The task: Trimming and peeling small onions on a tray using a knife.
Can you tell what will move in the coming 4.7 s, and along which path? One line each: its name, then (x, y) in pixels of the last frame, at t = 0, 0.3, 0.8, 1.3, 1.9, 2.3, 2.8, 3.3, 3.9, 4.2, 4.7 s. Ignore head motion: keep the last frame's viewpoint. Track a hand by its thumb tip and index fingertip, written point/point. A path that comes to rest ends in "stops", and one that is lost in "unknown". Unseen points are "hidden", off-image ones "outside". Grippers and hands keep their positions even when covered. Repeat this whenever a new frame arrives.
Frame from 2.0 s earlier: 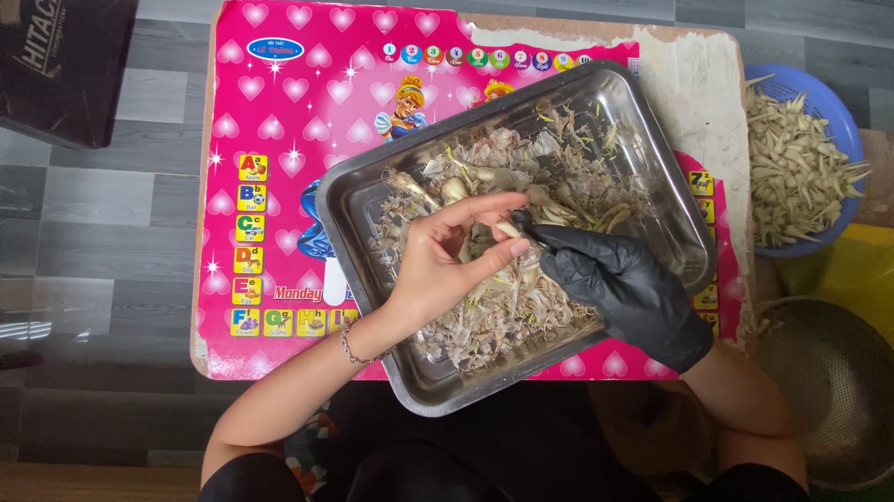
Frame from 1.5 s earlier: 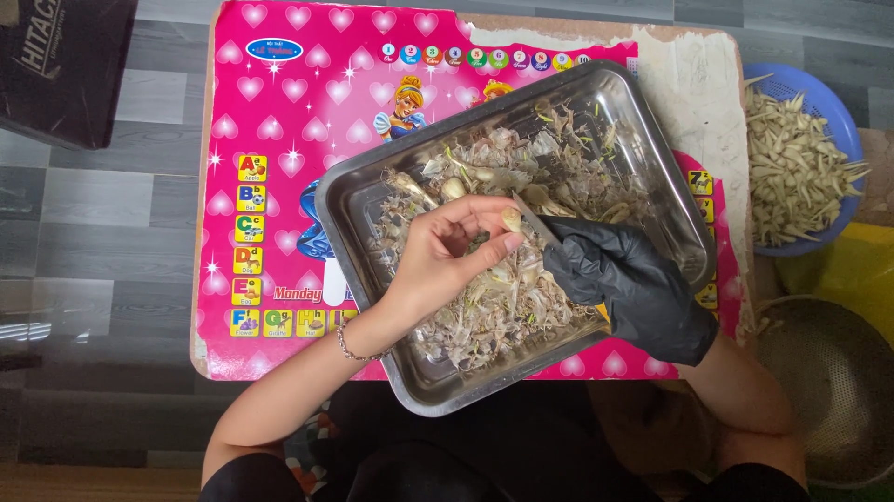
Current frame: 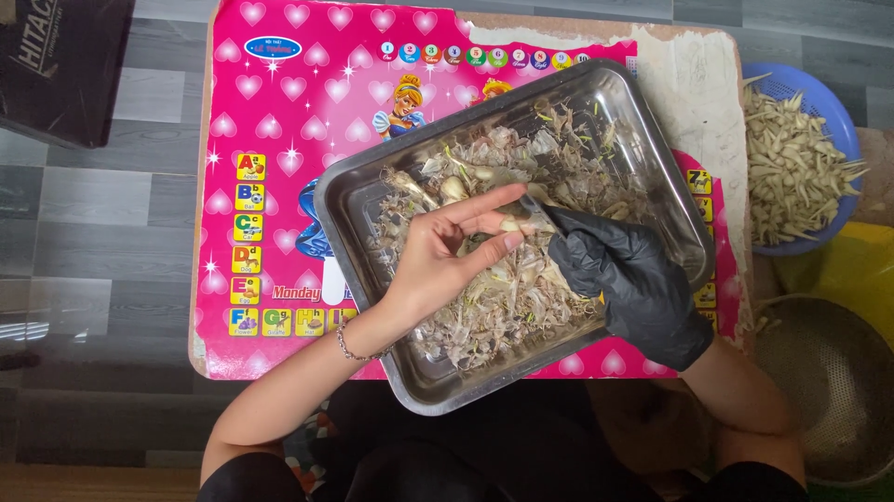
small knife with orange handle: (542, 218) (553, 212) (554, 206) (560, 196) (578, 194) (610, 175) (544, 244) (549, 227) (569, 269) (558, 293) (589, 254)
small pale onion: (513, 224) (516, 218) (514, 216) (524, 221) (521, 223) (513, 218) (521, 227) (530, 236) (539, 241) (550, 259) hidden
left hand: (517, 245)/(519, 191) (516, 240)/(526, 195) (506, 231)/(522, 194) (505, 235)/(526, 194) (498, 230)/(529, 195) (491, 224)/(517, 178) (507, 238)/(505, 165) (507, 242)/(504, 174) (518, 246)/(501, 173) (532, 264)/(528, 187) (529, 279)/(539, 242)
right hand: (575, 251)/(545, 220) (580, 245)/(550, 210) (577, 234)/(556, 215) (585, 235)/(566, 194) (582, 218)/(569, 209) (610, 203)/(595, 168) (577, 263)/(546, 214) (583, 251)/(559, 224) (553, 275)/(557, 222) (548, 278)/(547, 249) (885, 152)/outside

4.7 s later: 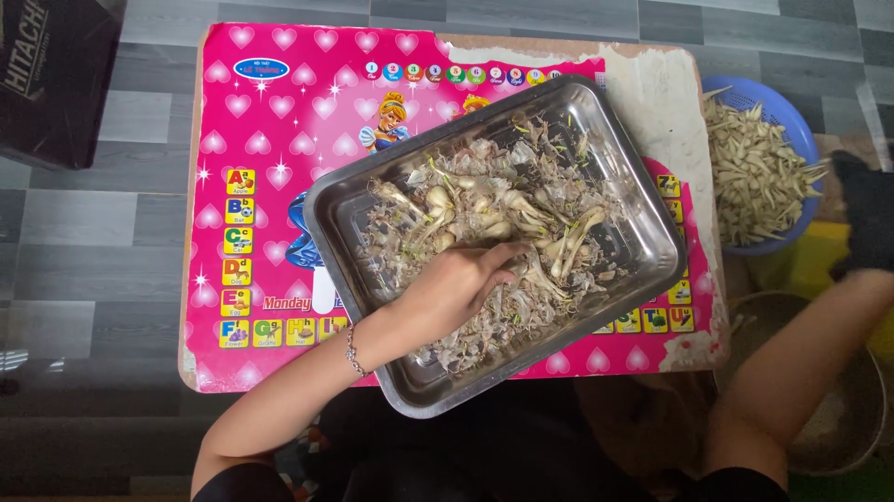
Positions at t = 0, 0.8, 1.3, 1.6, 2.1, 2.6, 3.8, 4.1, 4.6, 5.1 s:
small knife with orange handle: (568, 253) (602, 209) (632, 199) (596, 235) (532, 250) (625, 172) (594, 235) (567, 234) (508, 245) (525, 225)
small onion with root and stem: (562, 254) (562, 254) (562, 254) (550, 236) (502, 242) (510, 226) (504, 238) (482, 227) (495, 233) (508, 240)
slender onion piece with green sprout: hidden hidden hidden (561, 221) (554, 216) (546, 211) (492, 291) stops
left hand: (513, 279)/(521, 244) (509, 271)/(509, 272) (509, 270)/(510, 268) (518, 262)/(523, 239) (508, 248)/(502, 253) (486, 228)/(496, 230) (506, 248)/(510, 226) (474, 227)/(505, 225) (492, 245)/(511, 252) (502, 252)/(522, 234)
right hand: (826, 159)/(876, 145) (605, 227)/(604, 194) (642, 213)/(643, 185) (577, 254)/(561, 229) (511, 260)/(506, 240) (571, 208)/(558, 203) (535, 247)/(520, 230) (551, 256)/(534, 184) (525, 261)/(512, 221) (553, 252)/(533, 238)

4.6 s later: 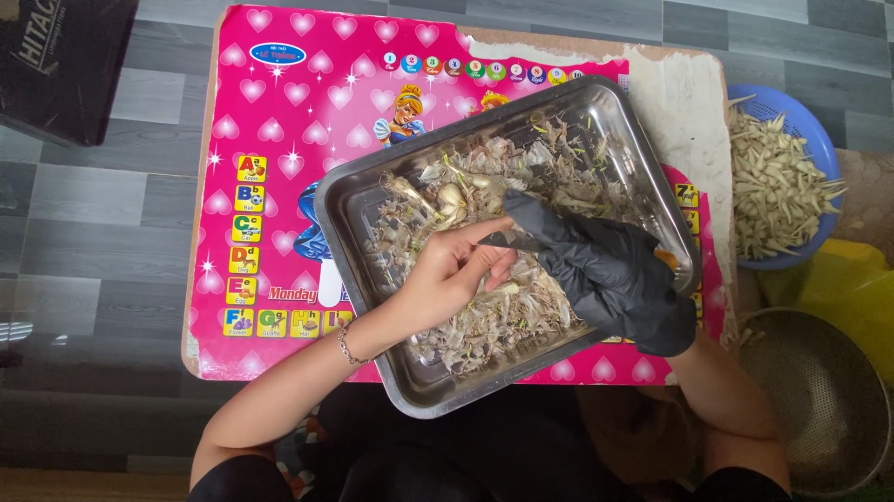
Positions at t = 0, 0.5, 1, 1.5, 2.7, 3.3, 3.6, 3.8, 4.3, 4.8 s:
small knife with orange handle: (520, 243) (538, 223) (569, 223) (511, 241) (517, 232) (516, 234) (532, 233) (526, 232) (514, 240) (544, 209)
small onion with root and stem: (508, 230) (521, 237) (506, 231) (494, 215) (494, 216) (495, 224) (506, 230) (504, 225) (493, 236) (488, 218)
left hand: (504, 243)/(523, 250) (514, 249)/(535, 232) (506, 241)/(525, 239) (489, 231)/(505, 214) (495, 229)/(504, 215) (500, 235)/(506, 211) (507, 242)/(511, 220) (506, 239)/(508, 220) (512, 250)/(517, 219) (486, 212)/(498, 188)
right hand: (537, 259)/(525, 219) (566, 251)/(545, 237) (561, 261)/(541, 194) (534, 272)/(516, 210) (540, 258)/(523, 220) (524, 262)/(517, 214) (545, 255)/(534, 230) (538, 263)/(526, 228) (538, 267)/(517, 231) (551, 259)/(539, 198)

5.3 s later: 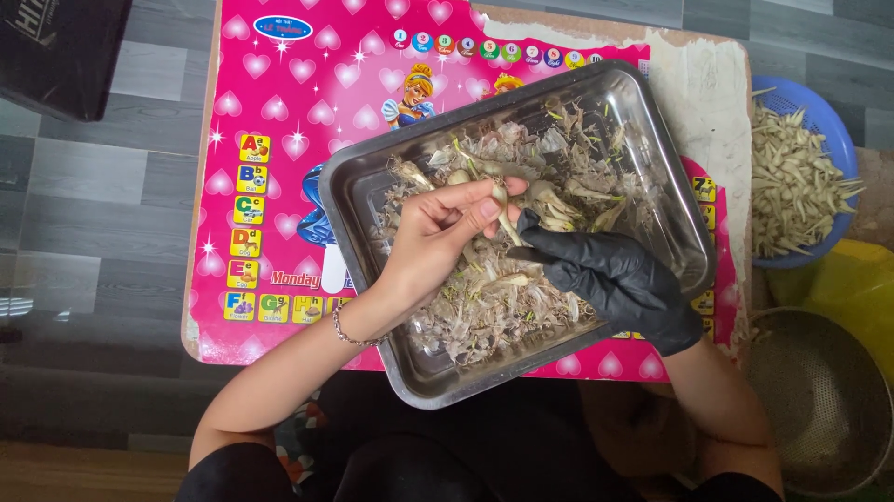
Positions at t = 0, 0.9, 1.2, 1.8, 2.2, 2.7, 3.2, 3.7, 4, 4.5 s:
small knife with orange handle: (531, 255) (519, 254) (545, 225) (524, 246) (522, 246) (523, 249) (544, 239) (555, 226) (551, 226) (522, 264)
small onion with root and stem: (503, 209) (501, 208) (506, 213) (505, 211) (504, 210) (505, 210) (512, 209) (516, 208) (513, 207) (519, 225)
left hand: (499, 198)/(514, 178) (502, 196)/(511, 185) (506, 200)/(516, 188) (509, 201)/(514, 185) (508, 199)/(512, 184) (508, 197)/(510, 185) (510, 198)/(518, 176) (513, 206)/(530, 183) (512, 206)/(532, 184) (519, 215)/(529, 207)
right hand: (554, 276)/(527, 238) (552, 274)/(524, 243) (563, 248)/(550, 217) (555, 259)/(534, 236) (555, 272)/(527, 235) (554, 276)/(528, 236) (560, 255)/(541, 230) (573, 245)/(556, 220) (565, 260)/(547, 205) (556, 279)/(525, 245)

